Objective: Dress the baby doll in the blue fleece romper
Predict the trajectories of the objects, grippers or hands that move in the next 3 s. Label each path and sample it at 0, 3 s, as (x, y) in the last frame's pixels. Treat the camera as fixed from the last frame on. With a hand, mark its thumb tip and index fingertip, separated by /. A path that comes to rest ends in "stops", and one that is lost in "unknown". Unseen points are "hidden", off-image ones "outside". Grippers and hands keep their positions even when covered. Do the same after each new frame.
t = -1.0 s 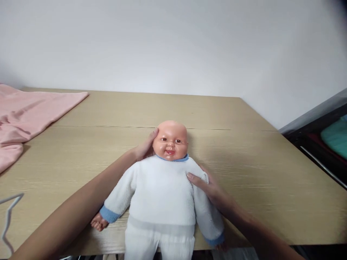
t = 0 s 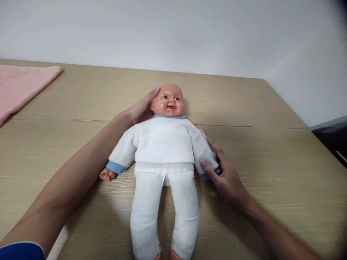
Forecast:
baby doll: (165, 157) (173, 130)

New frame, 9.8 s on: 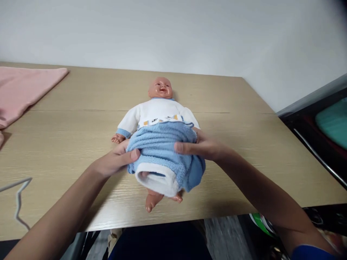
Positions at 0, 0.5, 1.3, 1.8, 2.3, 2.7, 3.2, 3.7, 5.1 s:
blue fleece romper: (164, 155) (161, 153) (161, 192) (157, 200) (157, 192) (160, 182) (159, 169) (157, 164) (182, 176)
left hand: (146, 151)/(143, 163) (158, 164)/(150, 156) (148, 199)/(148, 190) (140, 199)/(141, 188) (137, 192)/(140, 180) (139, 182)/(145, 167) (139, 176)/(141, 166) (134, 168)/(139, 156) (181, 161)/(178, 154)
right hand: (172, 149)/(158, 140) (155, 172)/(153, 151) (166, 190)/(165, 178) (164, 200)/(162, 188) (160, 192)/(157, 178) (154, 183)/(155, 172) (159, 184)/(160, 169) (156, 177)/(157, 163) (192, 181)/(197, 173)

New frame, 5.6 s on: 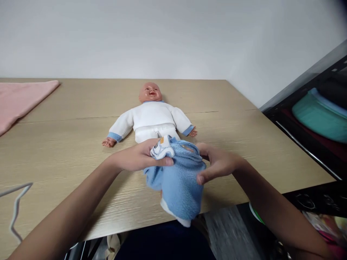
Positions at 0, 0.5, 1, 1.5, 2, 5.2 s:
blue fleece romper: (178, 175) (175, 167) (172, 158) (177, 165) (178, 170) (179, 167)
left hand: (177, 167)/(172, 162) (175, 177)/(171, 170) (177, 153)/(175, 155) (173, 168)/(176, 161) (170, 169)/(177, 156) (180, 172)/(187, 145)
right hand: (191, 181)/(185, 170) (188, 171)/(182, 169) (181, 157)/(179, 159) (179, 166)/(177, 155) (176, 176)/(174, 160) (185, 176)/(191, 169)

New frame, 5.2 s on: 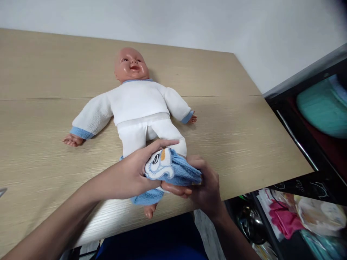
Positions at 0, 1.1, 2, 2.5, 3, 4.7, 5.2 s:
baby doll: (142, 116) (138, 114) (138, 114) (138, 114) (138, 114) (136, 110) (134, 110)
blue fleece romper: (169, 171) (163, 167) (143, 145) (139, 131) (144, 136) (143, 135) (136, 144)
left hand: (169, 182)/(180, 144) (162, 181)/(158, 151) (115, 134)/(114, 133) (116, 99)/(115, 106) (113, 143)/(120, 121) (110, 113)/(110, 116) (102, 134)/(101, 128)
right hand: (175, 178)/(183, 172) (190, 173)/(185, 159) (160, 118)/(161, 119) (157, 99)/(162, 106) (171, 137)/(168, 130) (168, 109)/(164, 113) (166, 124)/(166, 123)

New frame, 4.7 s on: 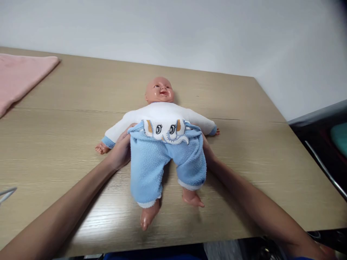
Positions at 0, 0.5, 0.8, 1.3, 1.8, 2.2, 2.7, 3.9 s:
blue fleece romper: (166, 153) (162, 162) (163, 151) (165, 149) (165, 147) (166, 153) (165, 156) (152, 147)
left hand: (141, 131)/(140, 132) (135, 150)/(133, 143) (138, 128)/(132, 128) (146, 130)/(142, 126) (143, 131)/(141, 127) (144, 130)/(141, 127) (129, 119)/(130, 122) (123, 142)/(121, 139)
right hand: (191, 131)/(185, 134) (191, 149)/(189, 145) (187, 120)/(187, 124) (184, 117)/(186, 120) (197, 189)/(196, 188) (200, 202)/(194, 205) (184, 157)/(182, 158) (135, 118)/(127, 118)

